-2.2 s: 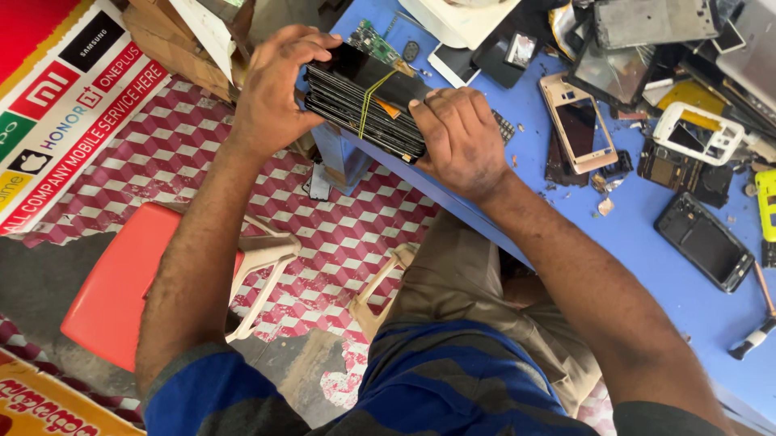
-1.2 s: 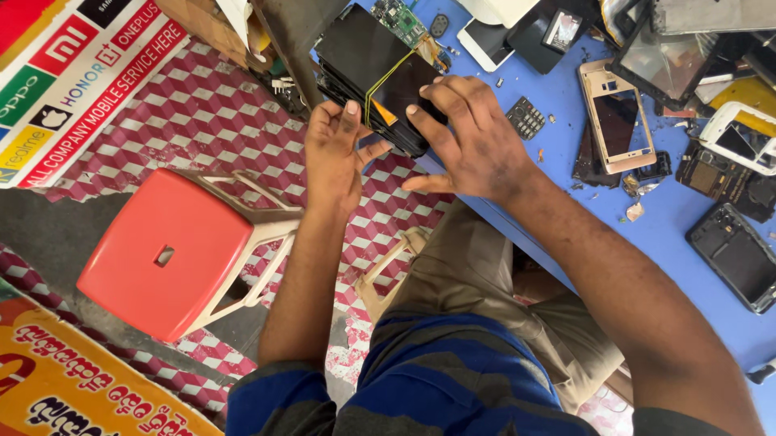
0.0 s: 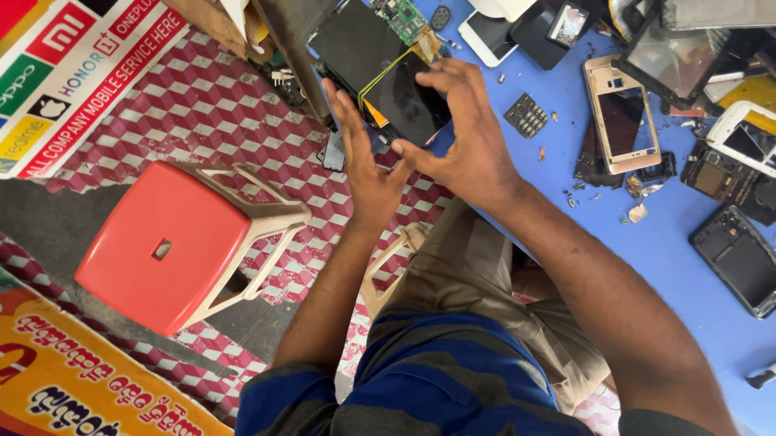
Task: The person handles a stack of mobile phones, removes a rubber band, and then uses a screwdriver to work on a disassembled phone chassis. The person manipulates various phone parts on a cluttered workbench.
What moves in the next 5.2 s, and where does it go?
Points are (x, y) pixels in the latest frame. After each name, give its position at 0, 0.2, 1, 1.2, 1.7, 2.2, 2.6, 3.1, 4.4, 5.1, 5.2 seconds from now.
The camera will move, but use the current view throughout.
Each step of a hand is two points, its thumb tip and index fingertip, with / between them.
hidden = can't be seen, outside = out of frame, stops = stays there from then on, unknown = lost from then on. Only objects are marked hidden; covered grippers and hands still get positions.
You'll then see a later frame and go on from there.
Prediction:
rubber-banded stack of black phone screens: (378, 73) (386, 69) (399, 60) stops
left hand: (420, 144)/(339, 94) (435, 144)/(340, 88) (423, 127)/(339, 69) (436, 168)/(386, 128) (524, 129)/(531, 90) (506, 115)/(513, 76) (500, 119)/(510, 102) (496, 118)/(506, 97) (504, 119)/(508, 121) (566, 213)/(575, 207) (561, 214)/(570, 207)
right hand: (401, 146)/(428, 72) (467, 136)/(488, 79) (712, 382)/(686, 339) (737, 416)/(712, 386) outside outside/(712, 428) outside/(732, 418) (757, 346)/(746, 328) (725, 287)/(713, 288) stops

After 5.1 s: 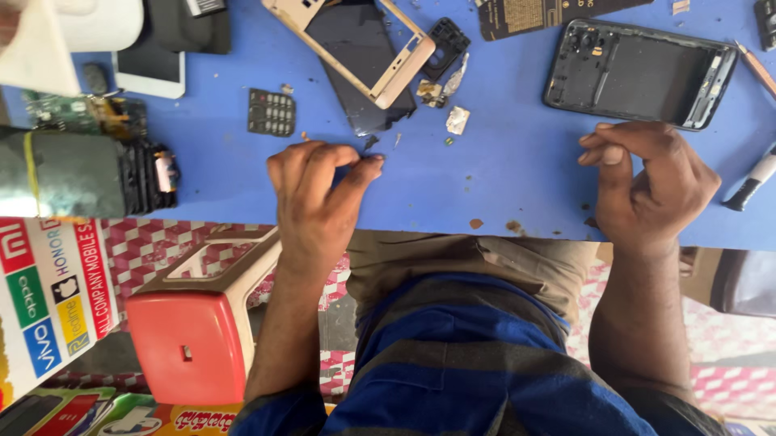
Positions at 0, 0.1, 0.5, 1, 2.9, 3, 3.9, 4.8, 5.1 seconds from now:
right hand: (609, 132)/(608, 138) (607, 132)/(606, 138) (613, 134)/(609, 137) (616, 139)/(614, 136) (565, 151)/(572, 131) (562, 152)/(570, 130) (616, 151)/(672, 122) (717, 201)/(738, 194) (723, 192)/(729, 188)

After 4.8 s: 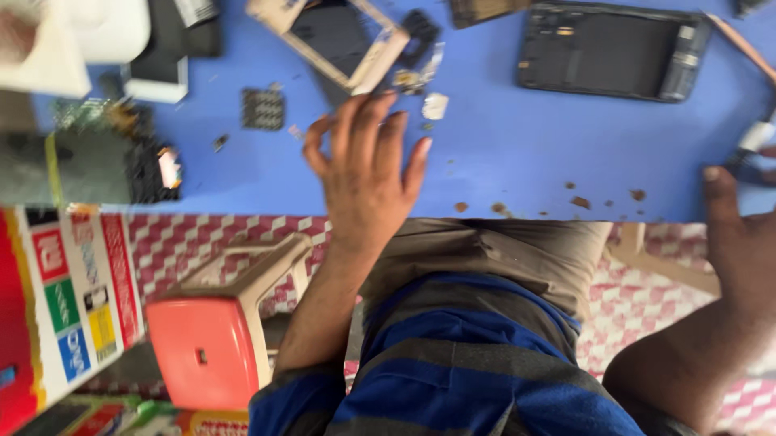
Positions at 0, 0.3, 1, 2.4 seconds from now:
left hand: (431, 139)/(399, 118) (425, 139)/(395, 124) (427, 144)/(396, 123) (418, 150)/(379, 107)
right hand: (722, 176)/(747, 169) (733, 171)/(741, 168) outside (733, 128)/(768, 97)

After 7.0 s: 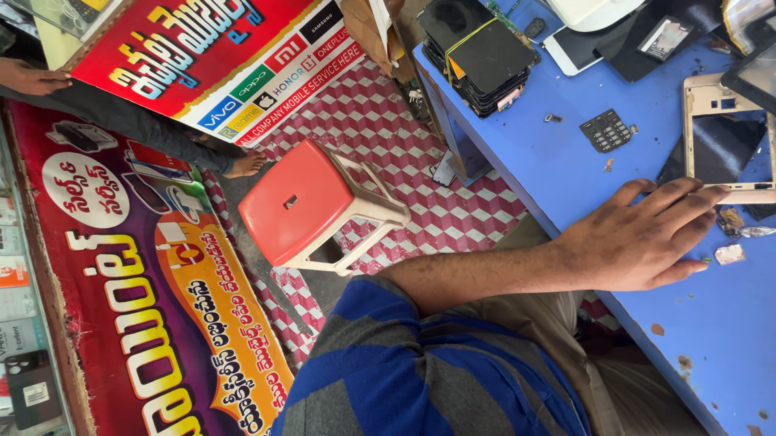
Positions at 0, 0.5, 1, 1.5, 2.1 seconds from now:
gold phone frame: (731, 139) (730, 142) (726, 170) (699, 190) (709, 220)
left hand: (701, 269)/(699, 218) (701, 266)/(699, 215) (680, 284)/(699, 247) (682, 271)/(694, 236) (714, 317)/(734, 293)

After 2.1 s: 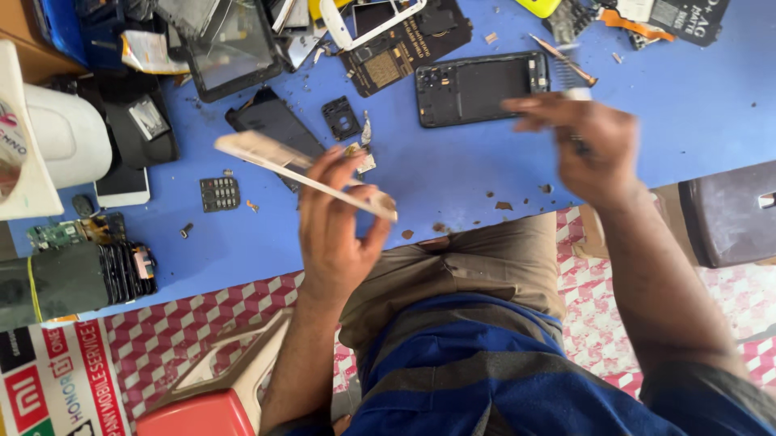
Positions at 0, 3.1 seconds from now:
gold phone frame: (306, 178) (371, 10)
left hand: (393, 201)/(370, 190) (378, 43)/(366, 19)

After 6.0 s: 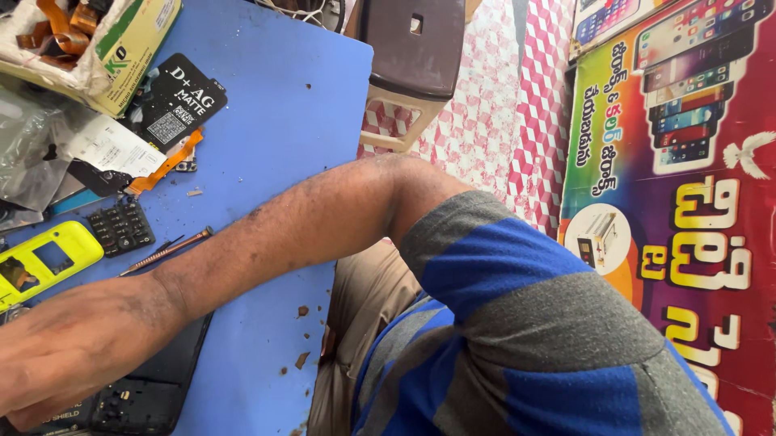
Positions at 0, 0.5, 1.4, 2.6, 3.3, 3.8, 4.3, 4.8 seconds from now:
black and white screwdriver: outside outside (148, 410) (144, 412) (156, 406) (106, 387) (121, 406) (61, 283)

